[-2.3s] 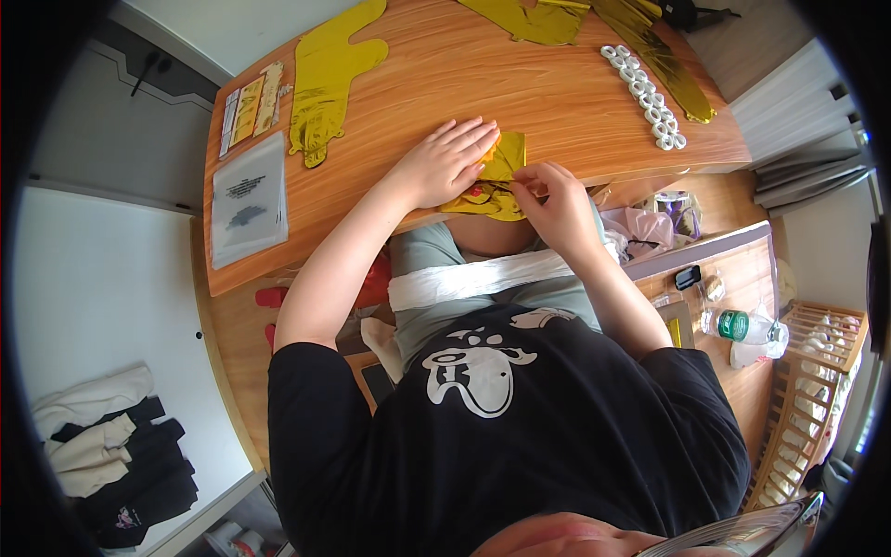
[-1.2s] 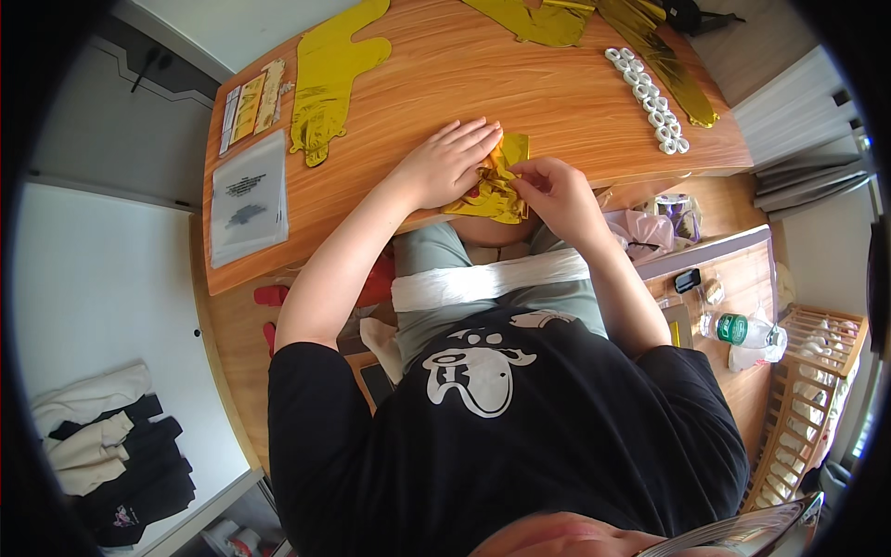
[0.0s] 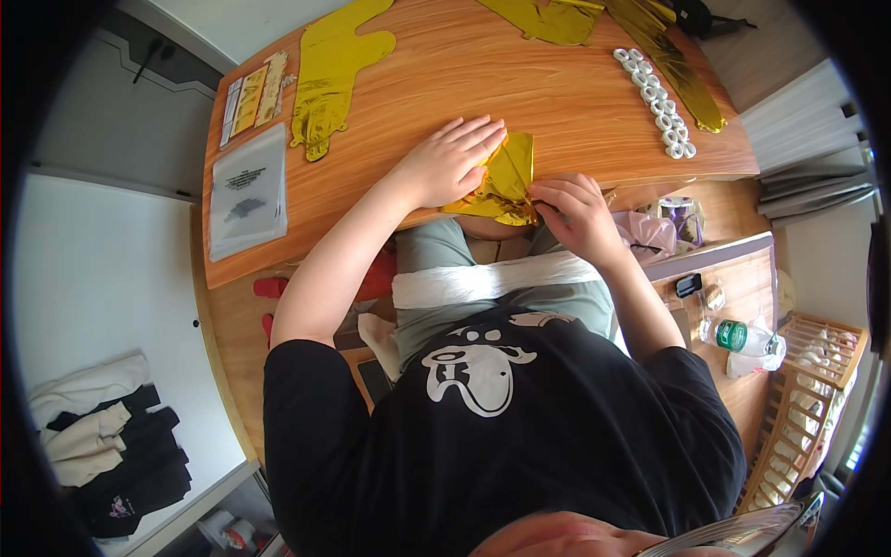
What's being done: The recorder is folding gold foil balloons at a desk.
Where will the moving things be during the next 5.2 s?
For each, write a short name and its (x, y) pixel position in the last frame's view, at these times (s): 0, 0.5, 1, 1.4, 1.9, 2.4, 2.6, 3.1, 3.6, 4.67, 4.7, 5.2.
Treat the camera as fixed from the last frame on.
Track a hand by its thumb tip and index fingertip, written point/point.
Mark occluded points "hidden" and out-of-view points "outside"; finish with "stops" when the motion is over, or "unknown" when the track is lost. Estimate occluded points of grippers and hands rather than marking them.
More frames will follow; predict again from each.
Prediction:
folded gold foil balloon: (503, 180) (501, 181) (502, 179) (500, 180) (497, 180) (493, 181) (489, 181) (483, 174) (484, 173) (496, 165) (499, 164) (512, 153)
right hand: (543, 207)/(534, 190) (529, 186)/(526, 175) (541, 210)/(528, 196) (543, 216)/(522, 197) (523, 186)/(518, 179) (503, 152)/(501, 144) (498, 152)/(497, 143) (493, 153)/(497, 148) (492, 153)/(485, 130) (524, 193)/(507, 168) (525, 198)/(509, 173) (494, 197)/(498, 170)

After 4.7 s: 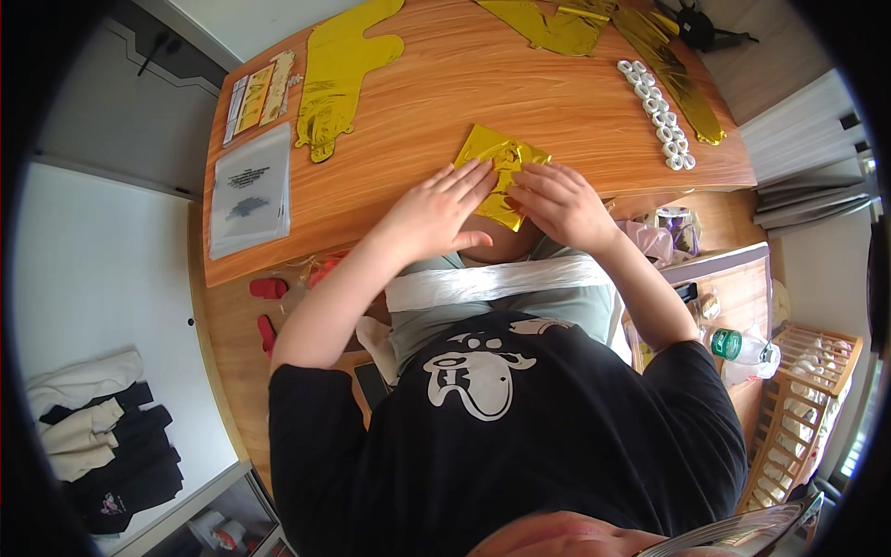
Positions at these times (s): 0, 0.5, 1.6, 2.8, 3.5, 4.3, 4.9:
folded gold foil balloon: (503, 171) (516, 161) (507, 161) (490, 163) (498, 160) (509, 155) (495, 155)
left hand: (490, 240)/(489, 173) (504, 169)/(519, 146) (494, 167)/(523, 138) (468, 158)/(442, 129) (473, 146)/(454, 116) (478, 142)/(479, 114) (473, 155)/(456, 115)
right hand: (528, 206)/(513, 180) (497, 203)/(502, 178) (510, 172)/(513, 160) (512, 143)/(521, 138) (518, 133)/(530, 131) (516, 123)/(530, 121) (505, 176)/(507, 157)

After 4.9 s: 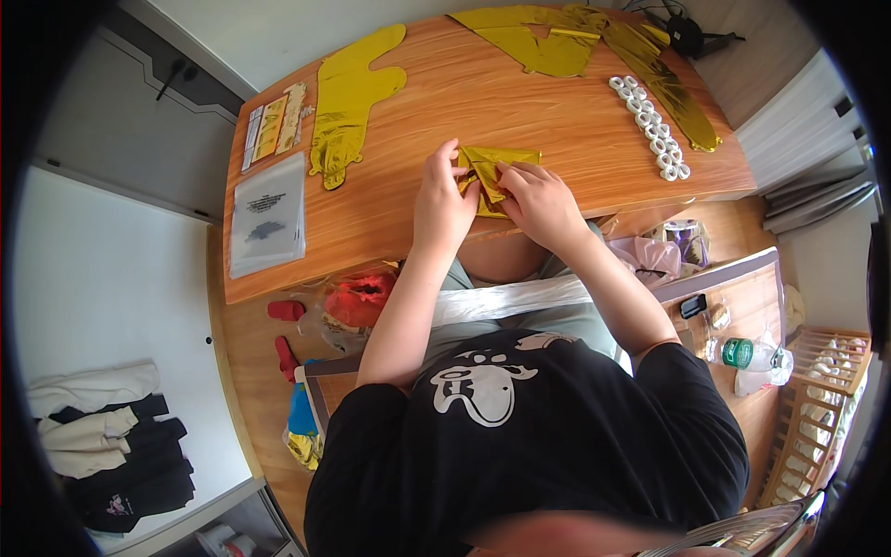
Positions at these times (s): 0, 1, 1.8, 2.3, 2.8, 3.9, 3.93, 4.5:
left hand: (474, 181)/(456, 143) (467, 192)/(460, 173) (463, 214)/(458, 196) (459, 244)/(455, 219) (464, 245)/(452, 218) (478, 238)/(468, 230) (478, 239)/(469, 231) (494, 218)/(501, 169)
right hand: (505, 199)/(506, 181) (503, 194)/(504, 172) (478, 190)/(482, 172) (485, 203)/(465, 197) (484, 203)/(469, 198) (496, 210)/(493, 197) (499, 214)/(493, 198) (504, 243)/(495, 198)

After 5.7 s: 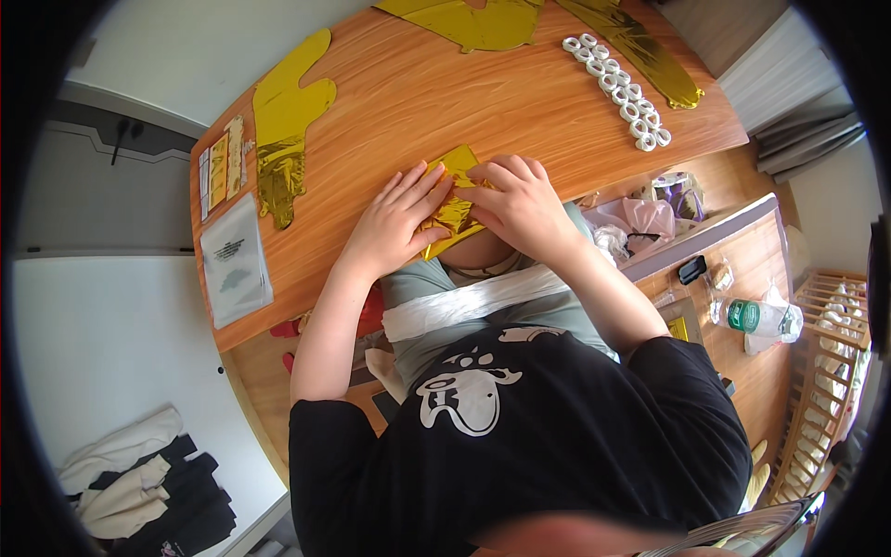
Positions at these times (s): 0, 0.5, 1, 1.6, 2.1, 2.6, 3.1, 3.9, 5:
left hand: (447, 232)/(448, 176) (447, 238)/(425, 190) (449, 239)/(442, 179) (449, 238)/(438, 171) (451, 240)/(436, 168) (451, 238)/(443, 173) (452, 235)/(448, 180) (453, 237)/(452, 202) (448, 231)/(447, 217)
right hand: (477, 209)/(467, 188) (459, 175)/(458, 168) (480, 172)/(483, 156) (479, 189)/(483, 168) (467, 177)/(465, 161) (471, 193)/(458, 182) (495, 195)/(499, 175) (500, 216)/(482, 199) (504, 210)/(504, 197)

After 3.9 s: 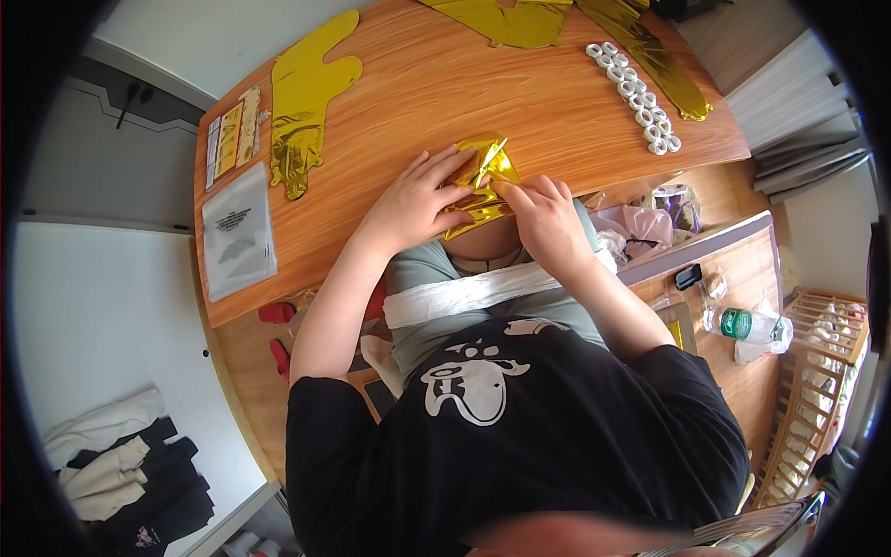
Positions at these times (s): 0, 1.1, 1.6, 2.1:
left hand: (469, 220)/(471, 186) (465, 214)/(464, 201) (468, 216)/(463, 202) (464, 213)/(456, 204)
right hand: (518, 203)/(503, 185) (523, 198)/(524, 185) (523, 228)/(512, 202) (513, 217)/(507, 190)

